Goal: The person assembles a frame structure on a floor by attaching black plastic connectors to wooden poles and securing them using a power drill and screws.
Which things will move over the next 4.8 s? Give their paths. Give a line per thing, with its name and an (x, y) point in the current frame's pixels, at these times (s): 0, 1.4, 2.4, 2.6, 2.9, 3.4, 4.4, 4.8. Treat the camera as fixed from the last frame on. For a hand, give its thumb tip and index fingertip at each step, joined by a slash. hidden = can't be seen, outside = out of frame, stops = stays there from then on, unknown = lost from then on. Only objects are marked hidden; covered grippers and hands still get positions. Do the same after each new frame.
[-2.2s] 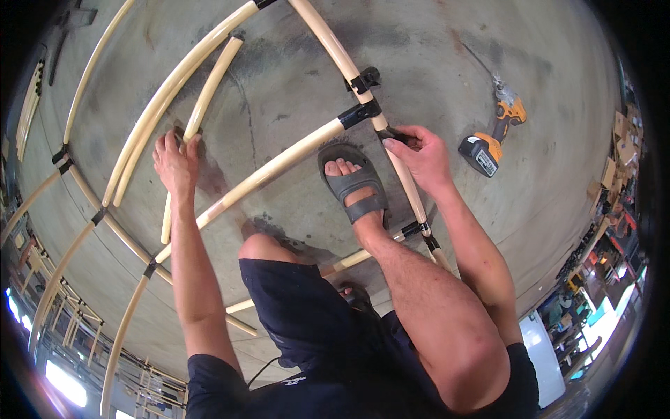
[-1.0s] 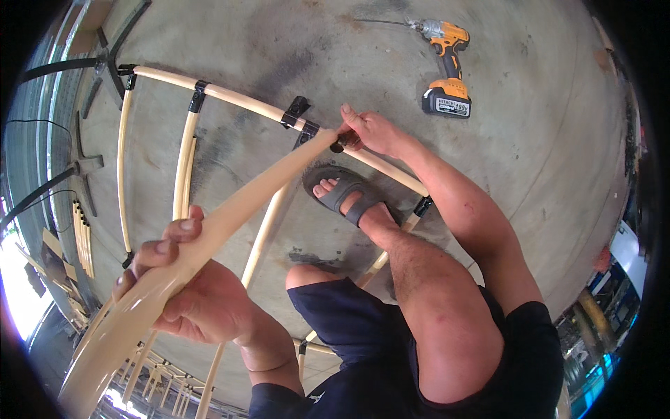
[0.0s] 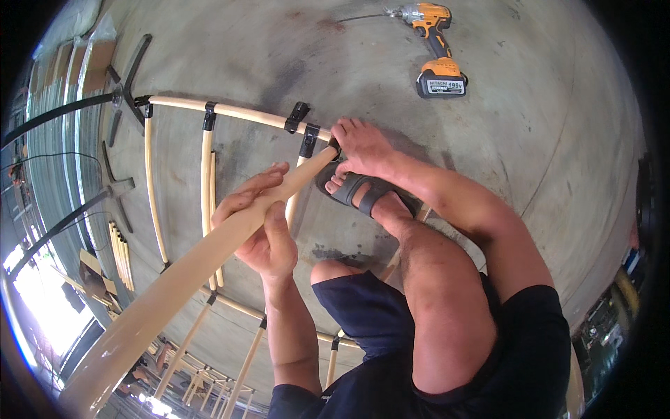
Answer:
beige wooden pole: (215, 249) (449, 5) (376, 15) (354, 21) (317, 30) outside (252, 31) (165, 94)
left hand: (271, 201)/(244, 191) (352, 147)/(332, 126) (352, 124)/(340, 123) (351, 123)/(337, 122) (346, 123)/(333, 123) (354, 123)/(339, 123) (339, 126)/(329, 126) (321, 127)/(316, 132)
right hand: (340, 160)/(337, 137) (353, 131)/(353, 121) (417, 240)/(408, 241) (462, 306)/(453, 298) (455, 324)/(451, 310) (443, 343)/(442, 325) (579, 254)/(576, 253) (575, 146)/(559, 145)

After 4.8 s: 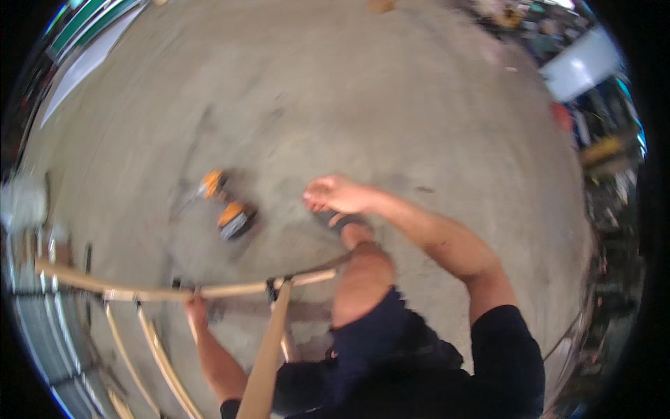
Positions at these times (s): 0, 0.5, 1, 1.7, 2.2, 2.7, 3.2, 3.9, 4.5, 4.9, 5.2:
beige wooden pole: (110, 290) (118, 322) (134, 333) (132, 325) (144, 318) (141, 319) (148, 325) (153, 324) stops
orange cordless power drill: (225, 201) (225, 201) (225, 201) (225, 201) (225, 201) (227, 201) (213, 222) (211, 224) stops
right hand: (306, 196)/(308, 203) (177, 283)/(167, 275) (163, 331)/(156, 327) (155, 324)/(149, 318) (227, 204)/(239, 194) (224, 199)/(224, 197) (203, 229)/(209, 231) (203, 232)/(208, 233) stops

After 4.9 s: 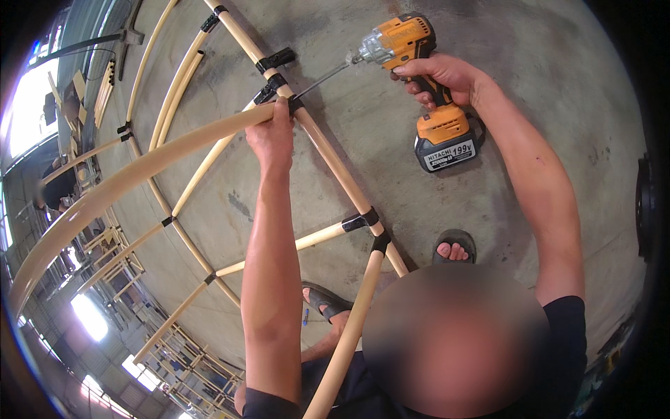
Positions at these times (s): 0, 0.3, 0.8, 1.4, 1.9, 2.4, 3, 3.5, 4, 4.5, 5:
beige wooden pole: (152, 162) (152, 162) (135, 166) (105, 185) (81, 222) stops
orange cordless power drill: (429, 89) (432, 81) (421, 79) (423, 77) (499, 101) (522, 132) stops
left hand: (282, 99)/(282, 105) (283, 98)/(283, 104) (282, 97)/(284, 103) (284, 93)/(290, 100) (265, 181)/(264, 175) (243, 330)/(238, 316) outside outside unknown
right hand: (399, 72)/(403, 78) (395, 67)/(400, 73) (389, 64)/(396, 71) (396, 63)/(405, 67) (473, 64)/(473, 72) (518, 163)/(514, 166) (570, 396)/(571, 386) unknown

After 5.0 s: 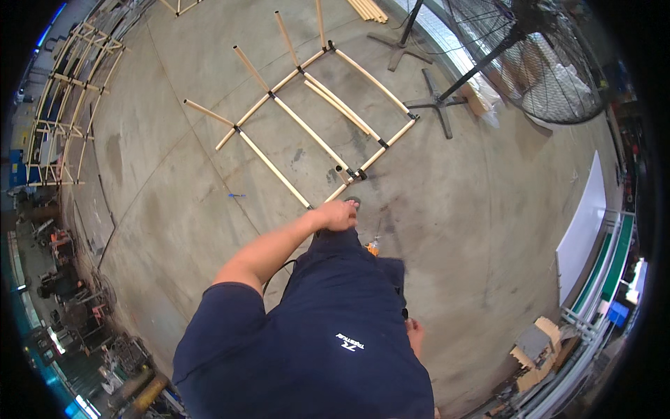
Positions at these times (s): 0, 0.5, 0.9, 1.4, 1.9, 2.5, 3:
left hand: (354, 225)/(352, 220) (311, 181)/(306, 184) (345, 178)/(340, 183) (304, 166)/(305, 173) outside outside (303, 151)/(305, 161)
right hand: (408, 317)/(405, 318) (454, 259)/(452, 264) (474, 144)/(472, 147) (436, 108)/(436, 113) (384, 43)/(387, 47) (390, 54)/(395, 57) (382, 55)/(388, 60)

